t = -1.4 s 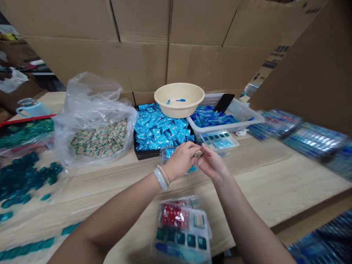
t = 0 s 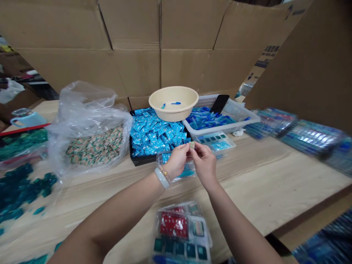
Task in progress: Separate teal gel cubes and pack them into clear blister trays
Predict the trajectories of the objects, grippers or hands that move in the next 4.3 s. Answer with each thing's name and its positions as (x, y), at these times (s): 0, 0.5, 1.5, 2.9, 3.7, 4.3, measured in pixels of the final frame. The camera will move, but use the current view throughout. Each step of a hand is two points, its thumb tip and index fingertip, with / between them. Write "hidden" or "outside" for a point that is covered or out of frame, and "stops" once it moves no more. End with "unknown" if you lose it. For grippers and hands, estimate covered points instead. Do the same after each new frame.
clear blister tray with blue packet and pen: (177, 166) (177, 164) (171, 165) (138, 192) (138, 192) (176, 165)
clear insert with a row of teal cubes: (69, 246) (69, 246) (69, 246) (69, 246) (94, 223) (178, 167)
small beige and green packets: (192, 146) (193, 150) (184, 155) (167, 174) (167, 174) (188, 156)
left hand: (192, 145)/(196, 146) (186, 163)/(188, 157) (184, 171)/(184, 162) outside/(22, 166) (84, 230)/(87, 214) (166, 168)/(161, 157)
right hand: (192, 149)/(191, 143) (197, 153)/(191, 148) (191, 155)/(188, 156) (76, 176)/(80, 174) (123, 220)/(116, 213) (193, 161)/(191, 159)

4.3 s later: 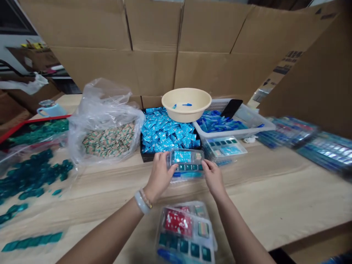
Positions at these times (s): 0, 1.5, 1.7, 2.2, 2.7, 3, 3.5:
clear blister tray with blue packet and pen: (186, 164) (189, 169) (189, 166) (190, 239) (185, 240) (179, 243) (179, 243)
clear blister tray with blue packet and pen: hidden (194, 190) (194, 190) (194, 190) (194, 190) (203, 175) (192, 167)
clear insert with a row of teal cubes: (187, 166) (188, 169) (188, 165) (192, 246) (187, 247) (181, 255) (181, 255)
small beige and green packets: (198, 156) (200, 156) (199, 153) (206, 223) (200, 224) (197, 229) (197, 229)
left hand: (175, 166)/(171, 155) (175, 167)/(174, 158) (174, 163)/(173, 157) (169, 237)/(159, 207) (170, 235)/(151, 212) (195, 173)/(190, 158) (175, 158)/(174, 153)
right hand: (202, 162)/(200, 161) (211, 157)/(198, 159) (209, 162)/(205, 160) (220, 204)/(222, 196) (211, 221)/(211, 218) (223, 202)/(226, 197) (219, 169)/(221, 168)

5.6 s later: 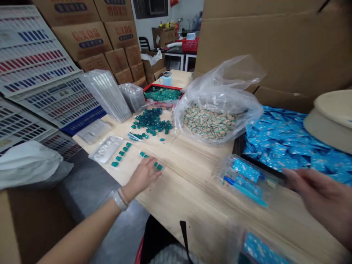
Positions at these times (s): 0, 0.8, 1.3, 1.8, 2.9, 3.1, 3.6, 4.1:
clear blister tray with blue packet and pen: (246, 180) (246, 180) (255, 179) (263, 178) (295, 165) (288, 170) (336, 189) outside
clear insert with a row of teal cubes: (151, 161) (214, 176) (249, 182) (258, 181) (291, 163) (283, 168) (334, 186) outside
left hand: (162, 172)/(161, 160) (191, 163)/(189, 163) (239, 171)/(243, 156) (272, 171)/(265, 164) (272, 177)/(264, 174) (272, 179)/(262, 177) (333, 211)/(325, 207) (248, 184)/(244, 189)
right hand: (278, 180)/(275, 177) (248, 189)/(239, 181) (277, 188)/(270, 186) (287, 187)/(277, 187) (329, 178)/(326, 173) (323, 180)/(319, 176) outside outside

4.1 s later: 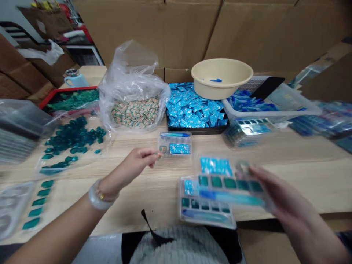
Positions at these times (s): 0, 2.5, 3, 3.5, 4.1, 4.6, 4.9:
clear blister tray with blue packet and pen: (231, 182) hidden (257, 172) (255, 172) stops
clear insert with a row of teal cubes: (231, 184) hidden (266, 176) hidden hidden (260, 176) (260, 176)
clear insert with a row of teal cubes: (39, 202) (39, 202) (39, 202) (39, 202) (107, 197) (172, 145) (183, 140)
filled blister trays with red packets: hidden hidden (243, 170) hidden hidden (228, 169) (228, 169)
right hand: (245, 167)/(239, 164) (247, 195)/(237, 178) (275, 159)/(266, 167) unknown

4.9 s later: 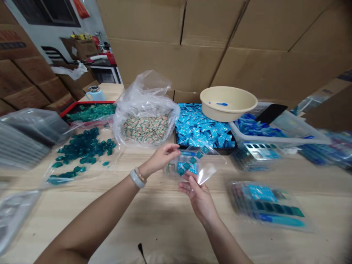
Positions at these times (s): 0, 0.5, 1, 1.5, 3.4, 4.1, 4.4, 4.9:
clear blister tray with blue packet and pen: (183, 164) (186, 177) (187, 182) (183, 181) (279, 205) (280, 210) stops
clear insert with a row of teal cubes: (193, 161) (194, 176) (186, 181) (183, 183) (287, 212) (287, 216) stops
small beige and green packets: hidden hidden hidden hidden outside (233, 212) (207, 196) (200, 187)
left hand: (180, 154)/(181, 149) (176, 184)/(167, 164) (185, 173)/(185, 163) (186, 170)/(180, 162) (272, 200)/(252, 178) (232, 222)/(234, 209) (209, 204)/(210, 192) (204, 197)/(202, 190)
right hand: (191, 178)/(187, 172) (207, 189)/(201, 182) (198, 197)/(202, 196) (197, 193)/(196, 192) outside (239, 196)/(228, 201) (211, 188)/(205, 190) (205, 175)/(194, 175)

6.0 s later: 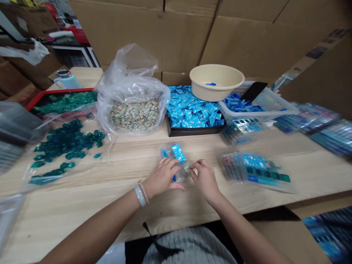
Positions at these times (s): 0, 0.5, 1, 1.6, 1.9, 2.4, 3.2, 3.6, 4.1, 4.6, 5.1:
clear blister tray with blue packet and pen: (175, 162) (174, 165) (174, 162) (175, 167) (170, 172) (170, 172) (170, 172) (183, 166) (177, 170) hidden hidden
stack of empty clear inserts: (9, 219) (9, 219) (9, 219) (9, 219) (9, 219) outside (68, 215) (41, 217) (46, 216) (56, 212) (44, 213)
single empty clear insert: hidden hidden hidden hidden hidden hidden hidden hidden (125, 188) (126, 203) (126, 203)
small beige and green packets: (187, 169) (190, 171) (188, 168) (188, 169) (188, 169) (188, 169) (188, 169) (198, 165) hidden hidden hidden
left hand: (185, 192)/(182, 171) (192, 194)/(187, 170) (191, 196)/(190, 168) (203, 199)/(193, 170) (134, 162)/(130, 155) (24, 223)/(2, 220) (92, 213)/(89, 206) (48, 208)/(52, 209) (92, 203)/(85, 196) (77, 213)/(70, 206) (74, 210)/(76, 202)
right hand: (191, 169)/(190, 170) (195, 169)/(190, 171) (193, 165)/(192, 169) (195, 168)/(193, 170) (183, 146)/(186, 149) (104, 145)/(96, 137) (104, 204)/(94, 204) (165, 166)/(163, 155) (117, 182)/(114, 173) (85, 196)/(85, 200) (77, 202)/(80, 202)

